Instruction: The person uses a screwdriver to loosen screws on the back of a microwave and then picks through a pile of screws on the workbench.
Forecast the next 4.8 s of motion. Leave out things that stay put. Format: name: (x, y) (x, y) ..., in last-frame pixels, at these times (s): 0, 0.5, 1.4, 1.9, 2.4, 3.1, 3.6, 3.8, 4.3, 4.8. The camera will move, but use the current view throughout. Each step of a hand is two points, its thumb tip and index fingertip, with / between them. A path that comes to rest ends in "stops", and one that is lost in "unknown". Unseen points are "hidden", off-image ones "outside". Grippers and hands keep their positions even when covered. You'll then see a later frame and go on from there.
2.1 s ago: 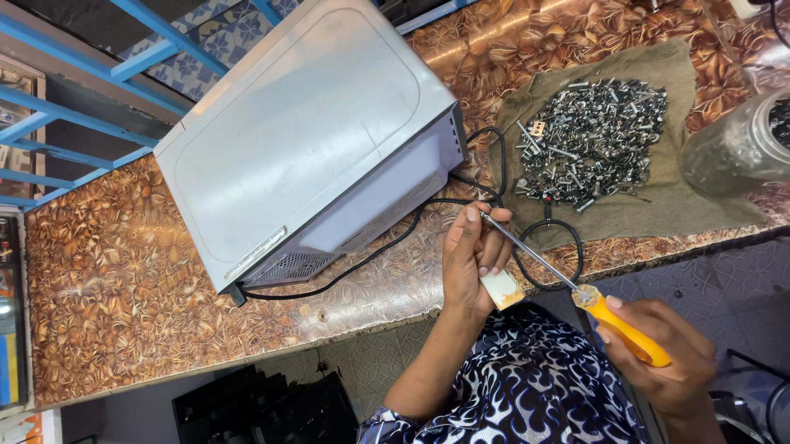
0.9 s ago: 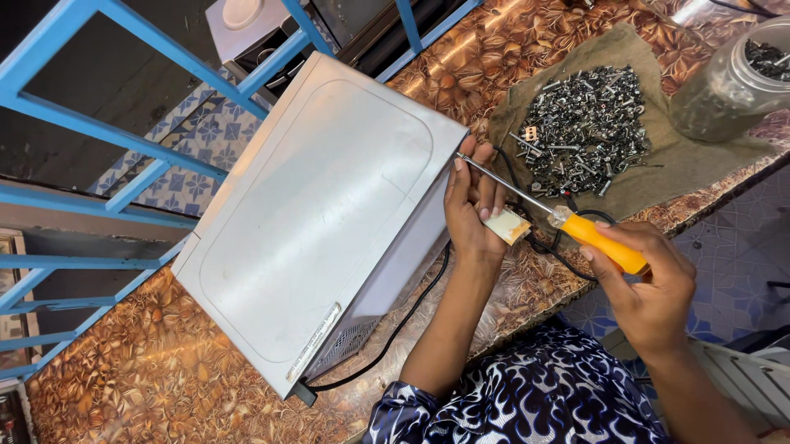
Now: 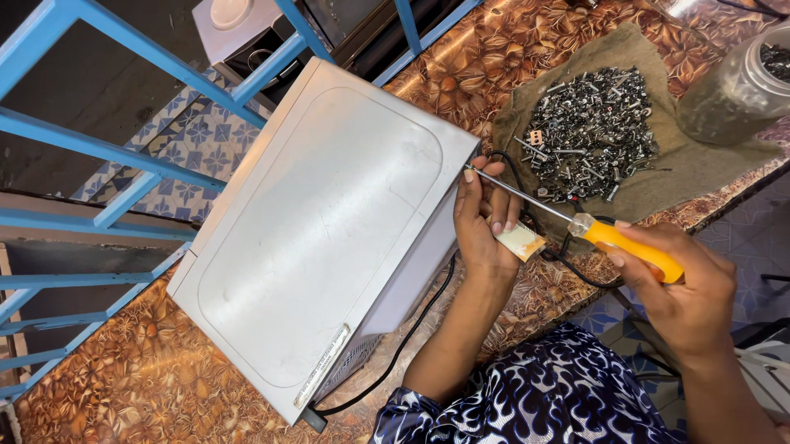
yellow-handled screwdriver: (576, 223) (571, 229) (569, 217) (568, 226) (570, 221) (575, 212) (576, 211) (575, 206) stops
small white and orange packet: (521, 241) (524, 240) (537, 249) (529, 247) (528, 252) (520, 252) (516, 256) (515, 255) (513, 256) (523, 363)
left hand: (473, 173)/(485, 162) (477, 175)/(484, 165) (494, 182)/(508, 166) (492, 179)/(497, 180) (491, 186)/(500, 175) (489, 193)/(476, 164) (484, 197)/(473, 170) (484, 196)/(473, 167) (481, 197)/(471, 166) (547, 306)/(561, 300)
right hand: (617, 253)/(624, 229) (607, 261)/(617, 237) (617, 237)/(603, 227) (608, 271)/(637, 238) (616, 263)/(645, 242) (625, 260)/(667, 210) (634, 252)/(663, 225) (653, 236)/(636, 213) (634, 242)/(676, 195) (630, 235)/(661, 214)

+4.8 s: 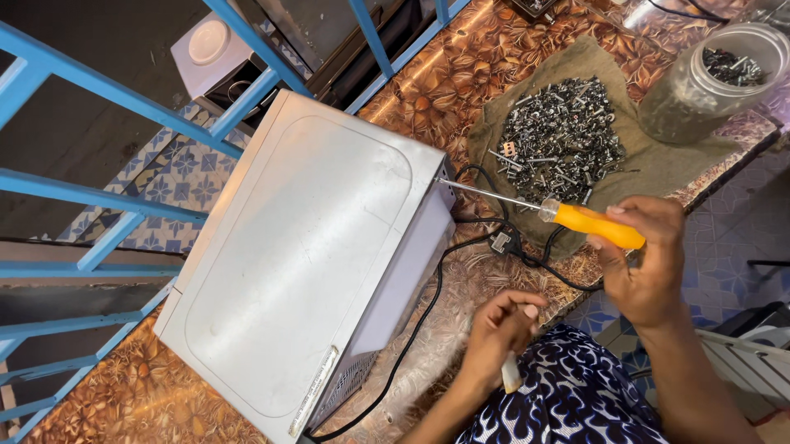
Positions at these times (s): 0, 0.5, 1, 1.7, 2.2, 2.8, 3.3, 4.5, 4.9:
small silver screw: (437, 180) (437, 176) (440, 177) (437, 173) (436, 173) (438, 172) (434, 173) (452, 171) (452, 176)
left hand: (528, 311)/(541, 304) (538, 368)/(560, 348) (460, 360)/(472, 350) (318, 89)/(279, 103) (313, 87)/(269, 95) (314, 85)/(267, 91) (313, 85)/(268, 91) (312, 86)/(273, 102) (308, 84)/(268, 110)
right hand: (596, 237)/(621, 215) (609, 222)/(598, 202) (600, 237)/(597, 198) (611, 217)/(595, 202) (589, 238)/(627, 183) (603, 216)/(601, 191) (606, 234)/(590, 206) (615, 225)/(601, 213) (578, 224)/(568, 219)

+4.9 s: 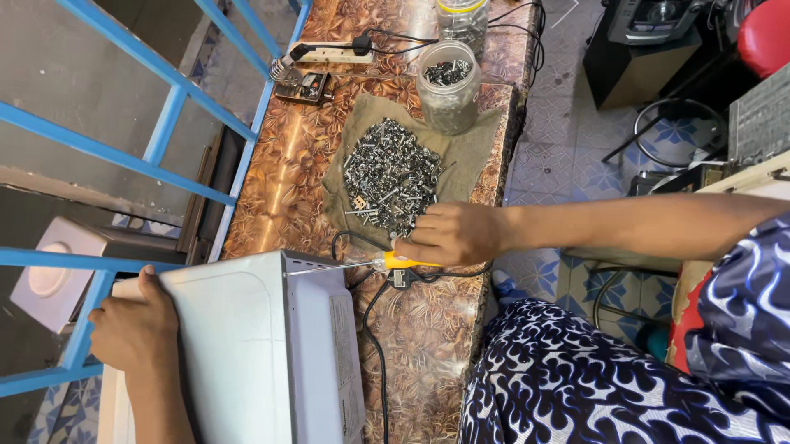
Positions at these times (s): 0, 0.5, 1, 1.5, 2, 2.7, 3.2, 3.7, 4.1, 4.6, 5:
yellow-handled screwdriver: (375, 261) (371, 252) (368, 246) (370, 257) (365, 259) (372, 257) (373, 266) (475, 197) (504, 48) (496, 52) (499, 59)
left hand: (144, 269)/(119, 312) (141, 266)/(118, 311) (142, 266)/(123, 308) (151, 279)/(119, 310) (151, 270)/(115, 305) (151, 268)/(118, 304) (151, 267)/(120, 303) (139, 279)/(123, 312) (132, 293)/(117, 322) (139, 295)/(116, 326) (295, 154)/(284, 154)
right hand: (409, 244)/(397, 246) (393, 246)/(388, 231) (392, 251)/(399, 252) (391, 252)/(387, 250) (391, 265)/(374, 249) (398, 265)/(373, 246) (391, 262)/(390, 275) (504, 210)/(488, 211) (525, 63)/(515, 64) (511, 57)/(507, 59) (508, 65)/(508, 63)

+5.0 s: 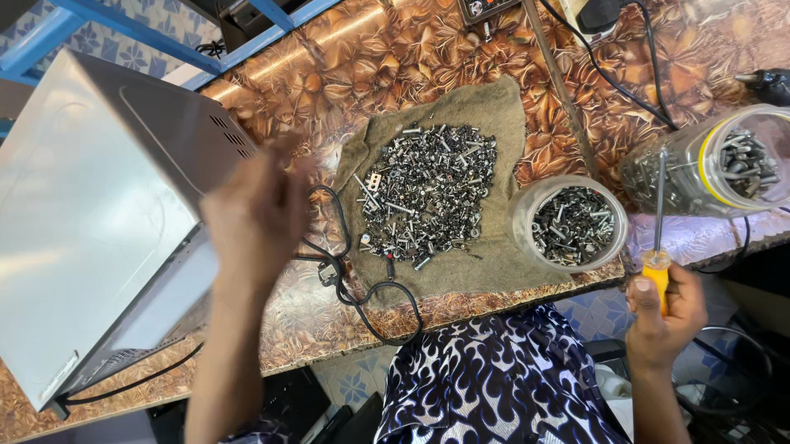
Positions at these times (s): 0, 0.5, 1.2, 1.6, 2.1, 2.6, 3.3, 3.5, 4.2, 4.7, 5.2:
yellow-handled screwdriver: (657, 253) (619, 271) (614, 274) (610, 279) (598, 274) (596, 275) hidden hidden (597, 279) hidden hidden
left hand: (303, 157)/(295, 141) (440, 250)/(412, 237) (417, 203)/(425, 191) (420, 219)/(409, 197) (463, 257)/(463, 225) (461, 237)/(452, 201) (450, 260)/(457, 253) (404, 251)/(410, 246) (382, 253)/(379, 251) (375, 249)/(375, 240) (388, 214)/(374, 203)
right hand: (646, 276)/(659, 263) (600, 268)/(624, 260) (595, 274)/(639, 259) (595, 270)/(629, 262) (585, 257)/(624, 241) (585, 256)/(625, 240) (590, 257)/(628, 242) (588, 257)/(627, 242) (584, 256)/(620, 240) (583, 257)/(618, 241) (586, 260)/(623, 246)

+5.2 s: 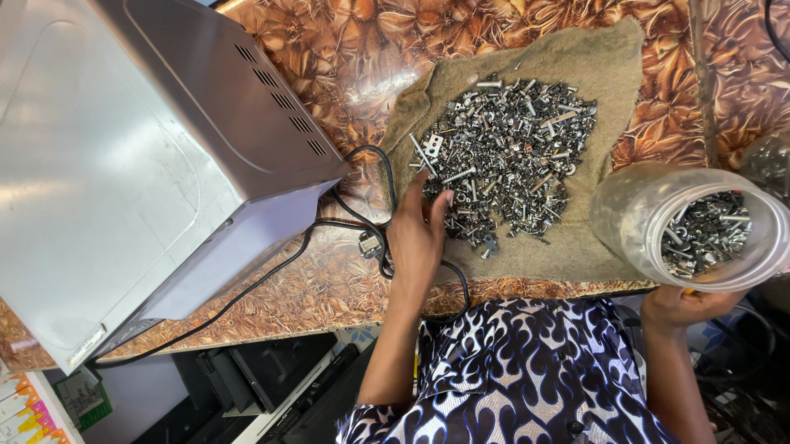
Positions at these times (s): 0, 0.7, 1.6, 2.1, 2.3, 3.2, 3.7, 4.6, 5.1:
yellow-handled screwdriver: hidden (693, 286) hidden hidden hidden outside outside outside outside
left hand: (453, 196)/(433, 178) (457, 171)/(439, 138) (502, 225)/(497, 191) (454, 211)/(433, 175) (447, 212)/(435, 183) (566, 147)/(566, 97) (569, 185)/(579, 154) (552, 182)/(546, 187) (555, 96)/(558, 84)
right hand: (676, 264)/(733, 257) (686, 264)/(712, 256) unknown

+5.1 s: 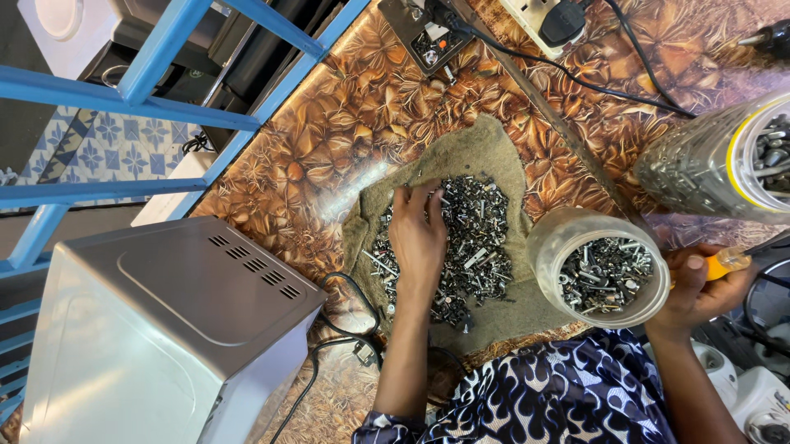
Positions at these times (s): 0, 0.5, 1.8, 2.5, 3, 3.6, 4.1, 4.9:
yellow-handled screwdriver: (737, 257) (732, 254) outside outside outside outside outside outside
small white and orange packet: hidden hidden outside outside outside outside outside (230, 429)
left hand: (439, 194)/(438, 184) (445, 179)/(444, 176) (336, 437)/outside outside outside outside (204, 433)/(206, 420) (220, 414)/(221, 403)
right hand: (699, 257)/(708, 253) (698, 257)/(703, 252) outside outside outside outside outside outside

